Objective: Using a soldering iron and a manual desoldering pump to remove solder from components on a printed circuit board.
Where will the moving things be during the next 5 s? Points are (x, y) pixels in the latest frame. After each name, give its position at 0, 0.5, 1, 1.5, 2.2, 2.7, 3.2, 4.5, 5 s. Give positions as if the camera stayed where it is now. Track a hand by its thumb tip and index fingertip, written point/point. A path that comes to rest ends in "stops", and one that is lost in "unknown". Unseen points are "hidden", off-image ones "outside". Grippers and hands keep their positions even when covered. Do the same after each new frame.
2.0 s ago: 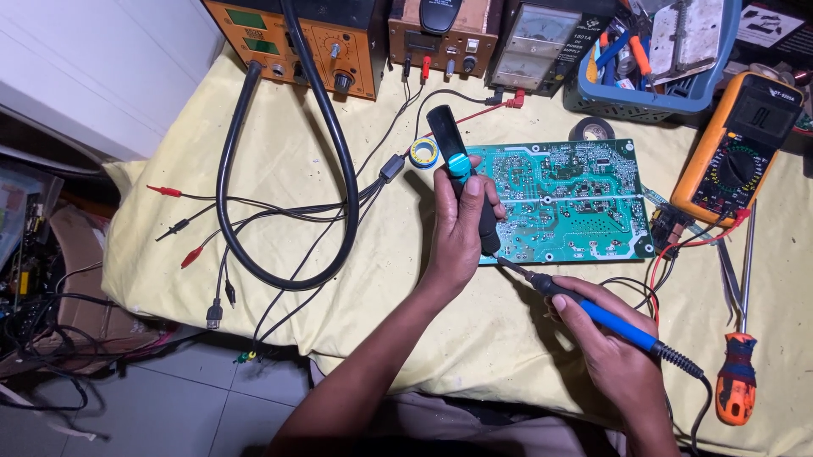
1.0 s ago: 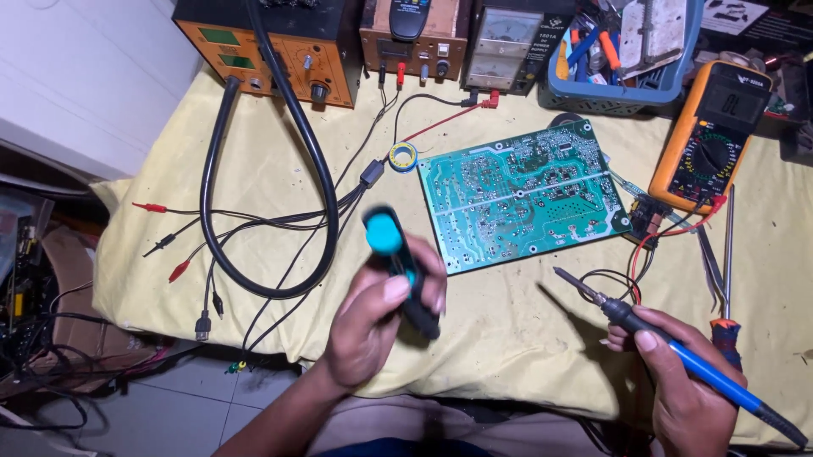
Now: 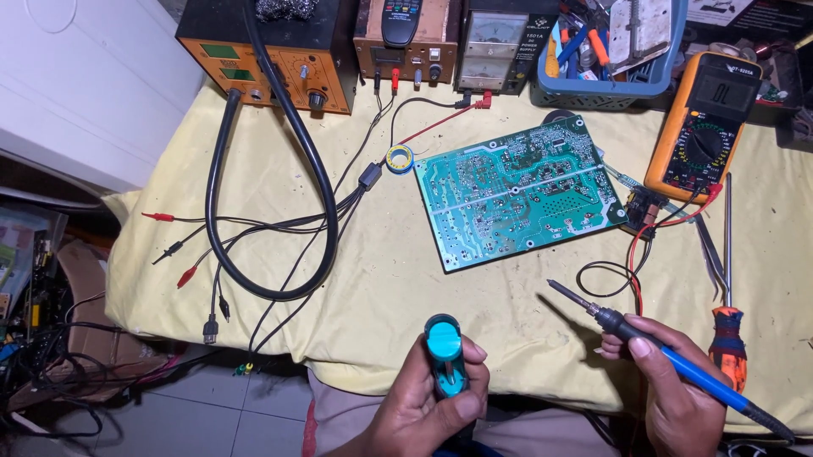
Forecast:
blue-handled soldering iron: (661, 355) (622, 351) (589, 338) (564, 314) (562, 312) (562, 310) (562, 303) (558, 299) (562, 295)
black and teal desoldering pump: (448, 377) (412, 358) (415, 284) (417, 277) stops
left hand: (472, 400)/(480, 362) (410, 339)/(438, 343) (452, 269)/(434, 270) (446, 260)/(441, 252) (446, 260)/(441, 252) (445, 260)/(445, 251) (442, 262)/(445, 256) (439, 263)/(448, 251) (446, 257)/(446, 254)
right hand: (633, 341)/(632, 319) (593, 338)/(587, 315) (555, 326)/(553, 303) (535, 303)/(532, 284) (533, 302)/(531, 284) (533, 300)/(531, 281) (526, 296)/(523, 276) (524, 292)/(521, 275) (528, 289)/(523, 272)

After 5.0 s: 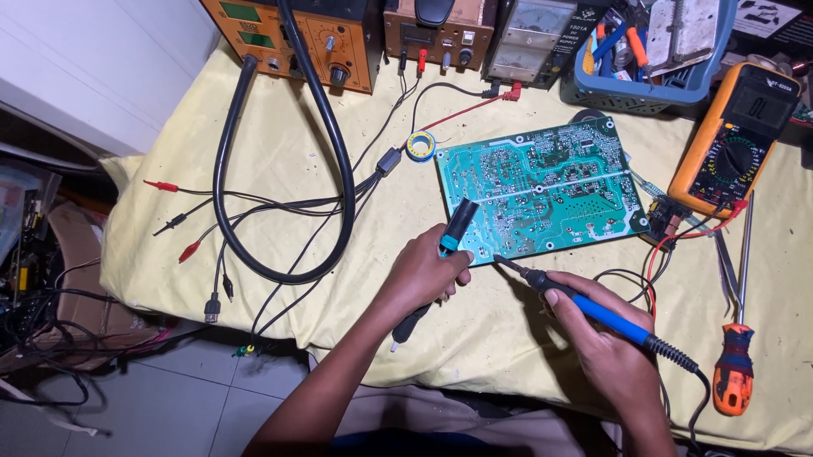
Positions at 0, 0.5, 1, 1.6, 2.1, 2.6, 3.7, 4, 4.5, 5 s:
blue-handled soldering iron: (587, 306) (589, 311) (587, 309) (584, 311) (583, 311) (581, 310) (707, 363) (717, 374) (720, 381) (713, 386)
black and teal desoldering pump: (436, 268) (431, 228) (449, 177) (454, 181) (454, 181) (453, 180) (453, 289) (477, 356) (510, 395) (481, 398)
left hand: (466, 256)/(465, 252) (449, 223)/(431, 196) (461, 173)/(462, 158) (464, 175)/(468, 163) (464, 176)/(468, 164) (464, 177)/(467, 165) (429, 287)/(478, 299) (474, 335)/(501, 363) (534, 421)/(528, 361) (482, 376)/(507, 404)
right hand: (552, 296)/(547, 278) (551, 299)/(549, 278) (550, 299)/(548, 279) (548, 300)/(545, 280) (547, 299)/(544, 280) (547, 300)/(543, 281) (672, 340)/(669, 316) (695, 357)/(692, 336) (699, 365)/(692, 343) (695, 372)/(688, 347)

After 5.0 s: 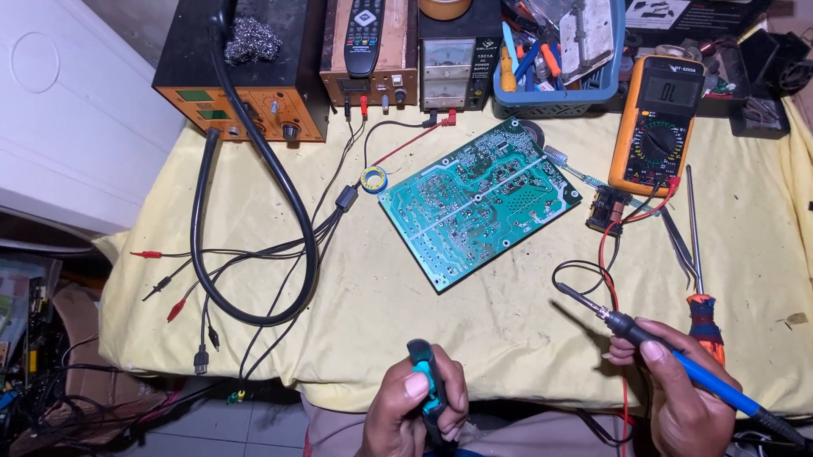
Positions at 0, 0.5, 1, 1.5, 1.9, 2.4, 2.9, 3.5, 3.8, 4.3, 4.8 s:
blue-handled soldering iron: (668, 354) (668, 356) (669, 358) (667, 361) (665, 361) (662, 359) (627, 361) (624, 359) (622, 356) (623, 357) (612, 354)
black and teal desoldering pump: (431, 396) (438, 369) (443, 368) (427, 360) (427, 349) (440, 374) (415, 326) (435, 337) (417, 346) (416, 346) (409, 314)
left hand: (426, 375)/(459, 399) (462, 372)/(450, 330) (462, 374)/(468, 348) (419, 341)/(442, 360) (442, 348)/(450, 336) (418, 350)/(459, 398) (406, 286)/(431, 304) (438, 329)/(462, 333) (422, 317)/(437, 348) (402, 311)/(426, 344) (430, 271)/(414, 273)
right hand: (649, 344)/(641, 321) (647, 348)/(639, 324) (651, 350)/(641, 327) (648, 352)/(639, 328) (646, 353)/(637, 330) (644, 354)/(636, 330) (606, 352)/(595, 329) (601, 350)/(591, 327) (601, 350)/(591, 326) (600, 349)/(590, 326) (592, 346)/(581, 325)

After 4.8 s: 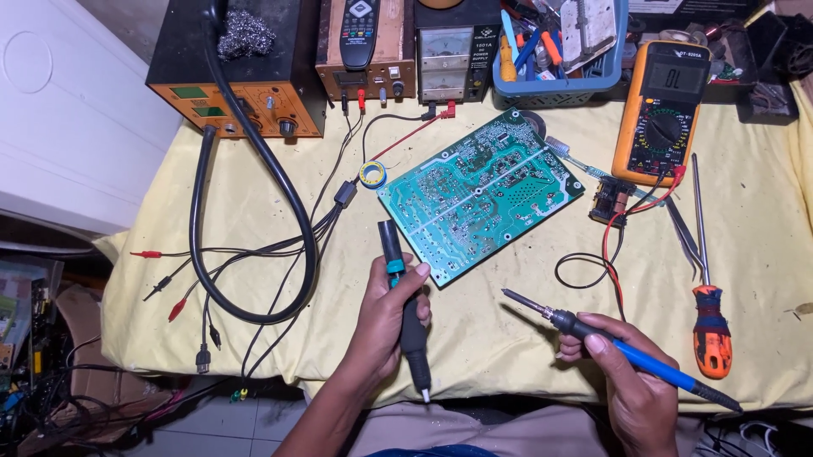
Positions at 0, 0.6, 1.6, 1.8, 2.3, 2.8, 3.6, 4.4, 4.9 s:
blue-handled soldering iron: (612, 345) (607, 340) (555, 328) (554, 325) (550, 321) (541, 334) (534, 329) stops
black and teal desoldering pump: (406, 308) (398, 268) (400, 253) (402, 253) (402, 252) (403, 254) (403, 261) stops
green circuit board: (480, 193) (484, 187) (497, 177) (499, 177) (501, 177) (495, 179) (486, 183) stops
left hand: (427, 265)/(411, 267) (434, 247)/(409, 243) (434, 239)/(418, 225) (435, 240)/(419, 226) (434, 238)/(419, 230) (435, 240)/(413, 231) (434, 243)/(414, 235) stops
right hand: (592, 338)/(581, 317) (587, 333)/(577, 311) (535, 327)/(529, 304) (531, 324)/(529, 300) (524, 315)/(524, 292) (519, 325)/(519, 305) stops

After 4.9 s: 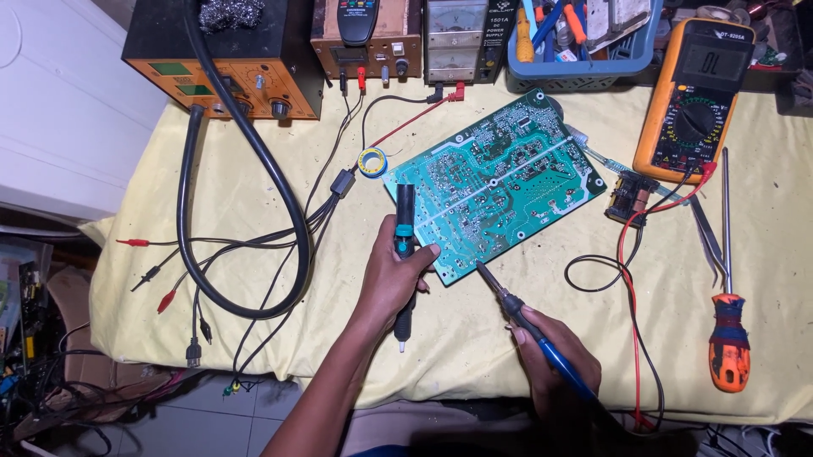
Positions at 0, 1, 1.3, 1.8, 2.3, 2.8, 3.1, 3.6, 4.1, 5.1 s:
blue-handled soldering iron: (540, 340) (539, 342) (538, 342) (551, 341) (579, 344) (640, 351) outside outside outside outside
black and teal desoldering pump: (404, 264) (404, 265) (404, 265) (406, 266) (409, 265) (406, 268) (401, 269) (395, 253) (396, 257) (382, 273)
left hand: (437, 245)/(416, 238) (438, 246)/(416, 237) (438, 245)/(416, 239) (438, 246)/(417, 241) (442, 248)/(423, 234) (439, 246)/(420, 225) (433, 245)/(414, 242) (421, 243)/(412, 240) (419, 241)/(412, 237) (399, 240)/(394, 226)
right hand: (520, 334)/(524, 311) (521, 338)/(524, 314) (521, 339)/(523, 313) (531, 336)/(534, 312) (563, 335)/(556, 314) (636, 337)/(645, 330) outside outside outside outside

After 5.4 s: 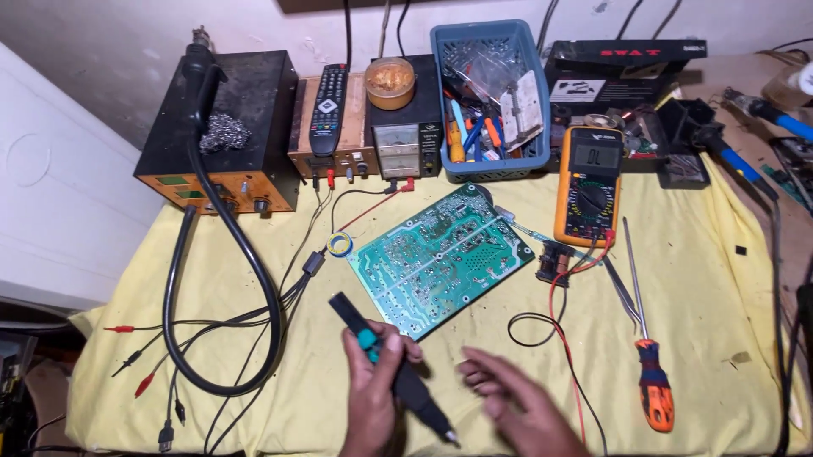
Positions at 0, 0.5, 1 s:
black and teal desoldering pump: (393, 368) (696, 299) (682, 299)
left hand: (395, 338)/(385, 331) (384, 328)/(365, 310) (389, 304)/(374, 315)
right hand: (495, 386)/(474, 344) (690, 328)/(709, 318) (654, 359)/(674, 336)

